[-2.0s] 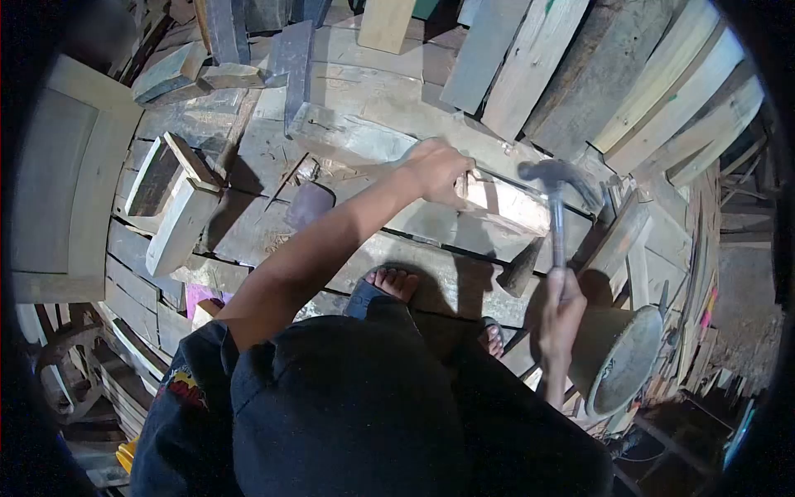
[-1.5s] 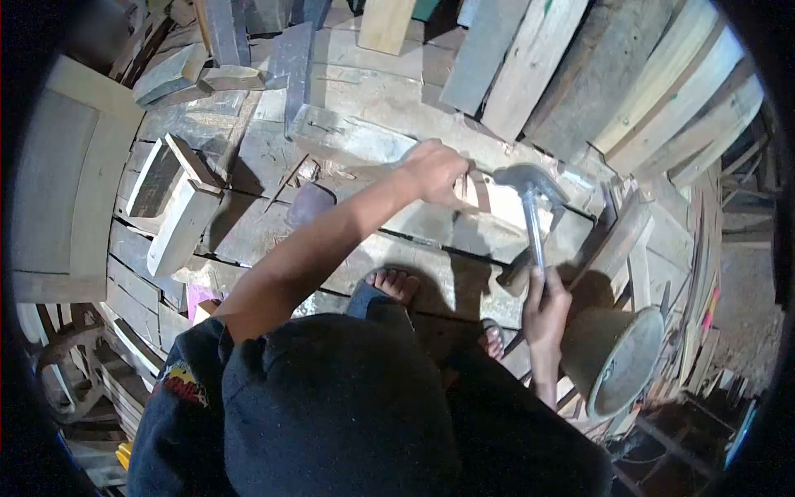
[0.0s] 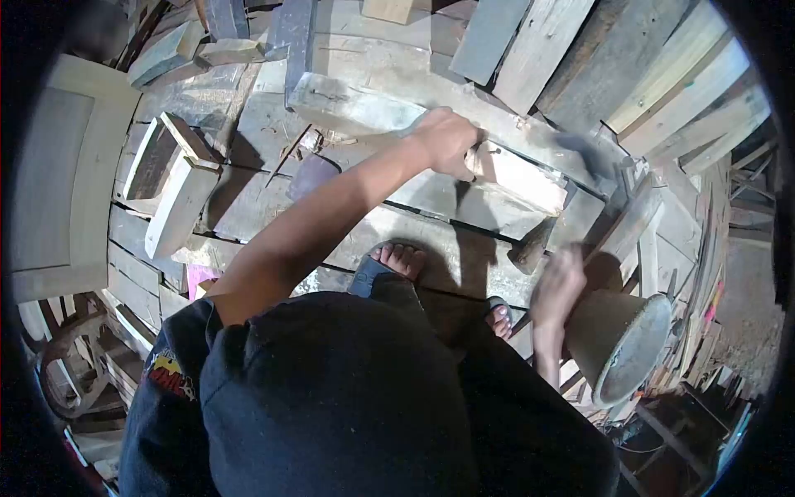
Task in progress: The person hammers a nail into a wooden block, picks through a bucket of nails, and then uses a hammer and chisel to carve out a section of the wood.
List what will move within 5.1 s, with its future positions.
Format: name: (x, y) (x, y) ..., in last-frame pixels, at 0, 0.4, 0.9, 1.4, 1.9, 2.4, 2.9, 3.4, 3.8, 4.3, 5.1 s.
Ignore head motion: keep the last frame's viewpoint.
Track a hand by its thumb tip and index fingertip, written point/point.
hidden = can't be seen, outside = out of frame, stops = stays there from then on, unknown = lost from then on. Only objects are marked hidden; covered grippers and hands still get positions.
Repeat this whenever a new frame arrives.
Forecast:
claw hammer: (584, 193) (726, 254) (702, 225) (617, 198) (561, 215) (533, 212) (711, 274) (756, 265) (569, 182) (522, 189) (526, 176)
notched wooden block with a pale carved end: (478, 162) (478, 161) (478, 160) (477, 158) (476, 158) (466, 152) stops
left hand: (466, 174)/(466, 148) (465, 172)/(468, 147) (470, 176)/(474, 146) (471, 178)/(476, 140) (471, 179)/(478, 138) (424, 159)/(436, 106) (419, 160)/(423, 111) (420, 163)/(427, 108) (421, 167)/(426, 116) (422, 165)/(431, 112) (419, 154)/(425, 106)
right hand: (559, 244)/(558, 246) (674, 287)/(636, 276) (663, 275)/(632, 275) (598, 254)/(578, 271) (564, 257)/(553, 275) (539, 264)/(535, 274) (653, 281)/(635, 265) (710, 292)/(678, 275) (577, 242)/(572, 255) (527, 237)/(528, 238) (542, 234)/(536, 248)

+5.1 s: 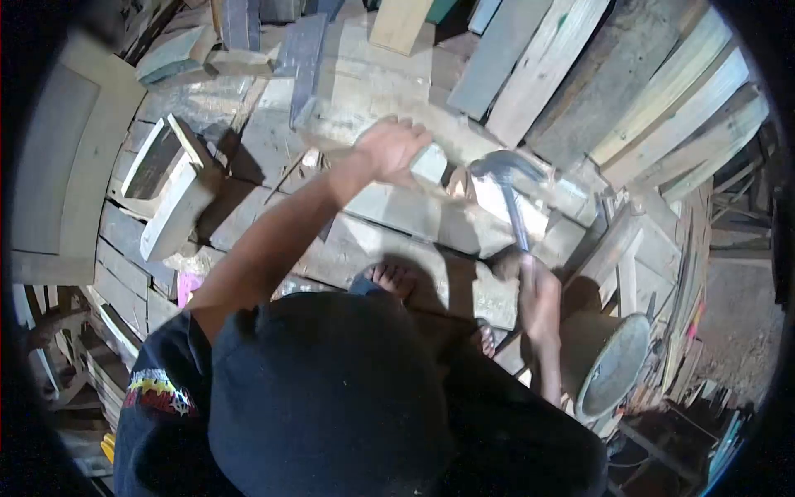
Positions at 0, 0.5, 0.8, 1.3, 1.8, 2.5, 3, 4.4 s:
claw hammer: (513, 205) (509, 216) (637, 204) (519, 214) (558, 267) (541, 283) (538, 285) (592, 291)
notched wooden block with a pale carved end: (457, 183) (456, 183) (458, 182) (457, 180) (452, 177) (502, 204) (497, 206) (543, 266)
left hand: (415, 181)/(424, 136) (415, 186)/(422, 140) (413, 184)/(421, 139) (415, 187)/(421, 141) (417, 187)/(430, 143) (499, 232)/(538, 197) (509, 232)/(526, 205) (538, 296)/(571, 295)
right hand: (526, 257)/(521, 270) (510, 253)/(510, 258) (622, 257)/(597, 265) (530, 257)/(523, 275) (560, 300)/(538, 318) (534, 306)/(520, 315) (523, 307)/(519, 315) (609, 357)/(610, 352)

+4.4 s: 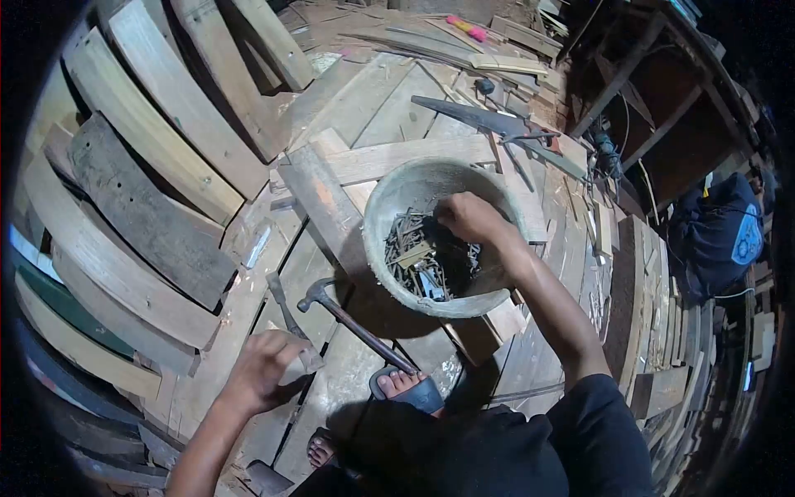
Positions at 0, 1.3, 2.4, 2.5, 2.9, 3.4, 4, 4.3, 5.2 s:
notched wooden block with a pale carved end: (280, 369) (242, 387) stops
grey bucket of nails: (441, 239) (436, 263) (421, 255) stops
left hand: (303, 386)/(304, 347) (435, 372)/(403, 341) (419, 357)/(402, 318) (420, 358)/(401, 318) (416, 359)/(402, 315) (416, 353)/(401, 313) (416, 350)/(406, 309) stops
right hand: (442, 221)/(440, 214) (419, 246)/(425, 215) (400, 244)/(397, 234) (396, 244)/(393, 229) (402, 250)/(407, 225) (445, 269)/(449, 254) (401, 245)/(395, 232) (395, 249)/(391, 237) (391, 210)/(408, 214)

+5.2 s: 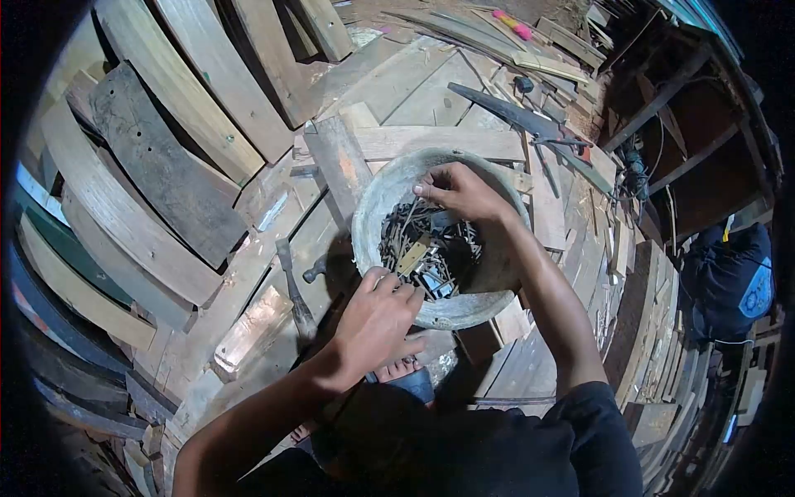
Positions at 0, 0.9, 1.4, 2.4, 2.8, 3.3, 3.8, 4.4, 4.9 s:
claw hammer: (323, 268) (323, 268) (323, 268) (323, 268) (323, 268) (323, 268) (323, 268) (334, 280) (343, 289)
metal nail: (411, 209) hidden hidden hidden hidden hidden (193, 267) (208, 312) (238, 312)
left hand: (420, 339)/(415, 292) (418, 339)/(417, 290) (420, 339)/(414, 293) (422, 336)/(417, 290) (421, 335)/(415, 291) (267, 323)/(273, 277) (190, 282)/(197, 264) (213, 315)/(214, 309) (241, 316)/(240, 310)
right hand: (415, 191)/(431, 198) (432, 214)/(428, 209) (416, 227)/(412, 222) (410, 227)/(419, 216) (434, 198)/(445, 199) (408, 167)/(414, 179) (193, 249)/(201, 273) (251, 276)/(263, 267) (356, 321)/(353, 287)

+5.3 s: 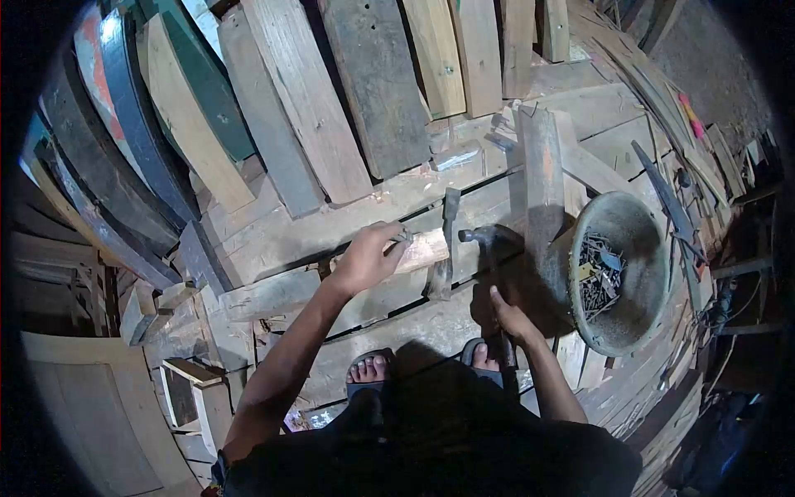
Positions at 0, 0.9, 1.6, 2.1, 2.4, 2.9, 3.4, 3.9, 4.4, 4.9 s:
claw hammer: (493, 273) (467, 258) (472, 265) (470, 257) (478, 247) (479, 247) (465, 255) (450, 264) (447, 259) (460, 252)
right hand: (490, 292)/(495, 303) (497, 300)/(495, 267) (494, 306)/(493, 270) (494, 299)/(494, 264) (501, 292)/(501, 258) (502, 292)/(505, 256) (488, 299)/(491, 264) (481, 300)/(479, 268) (480, 294)/(476, 262) (486, 291)/(488, 256)

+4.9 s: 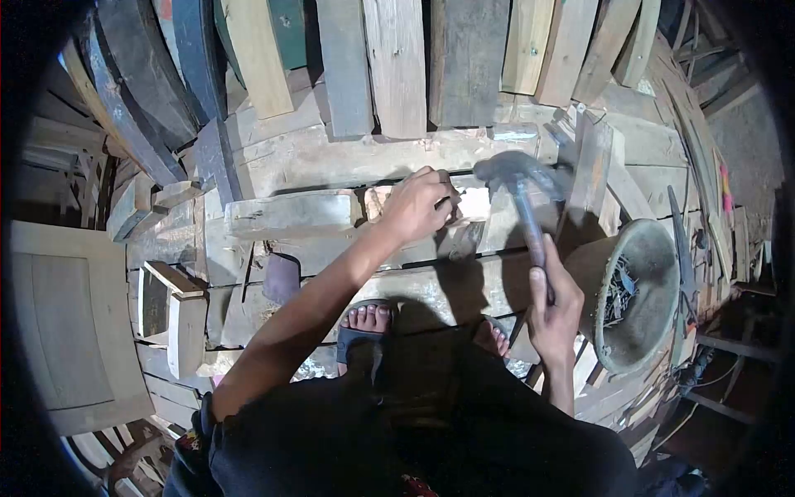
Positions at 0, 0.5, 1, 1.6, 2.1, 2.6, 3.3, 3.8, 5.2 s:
claw hammer: (528, 220) (532, 223) (536, 229) (505, 227) (522, 235) (544, 249) (599, 222) (635, 218) (496, 234)
left hand: (450, 201)/(451, 199) (452, 200)/(448, 196) (455, 203)/(447, 192) (454, 204)/(447, 194) (441, 231)/(441, 175) (427, 227)/(416, 190) (431, 226)/(416, 191) (428, 227)/(417, 191) (432, 220)/(420, 181)
right hand: (537, 267)/(547, 234) (538, 274)/(548, 240) (536, 278)/(549, 245) (517, 274)/(527, 241) (526, 280)/(531, 259) (545, 301)/(534, 325) (579, 278)/(564, 289) (603, 286)/(585, 302) (516, 278)/(520, 286)

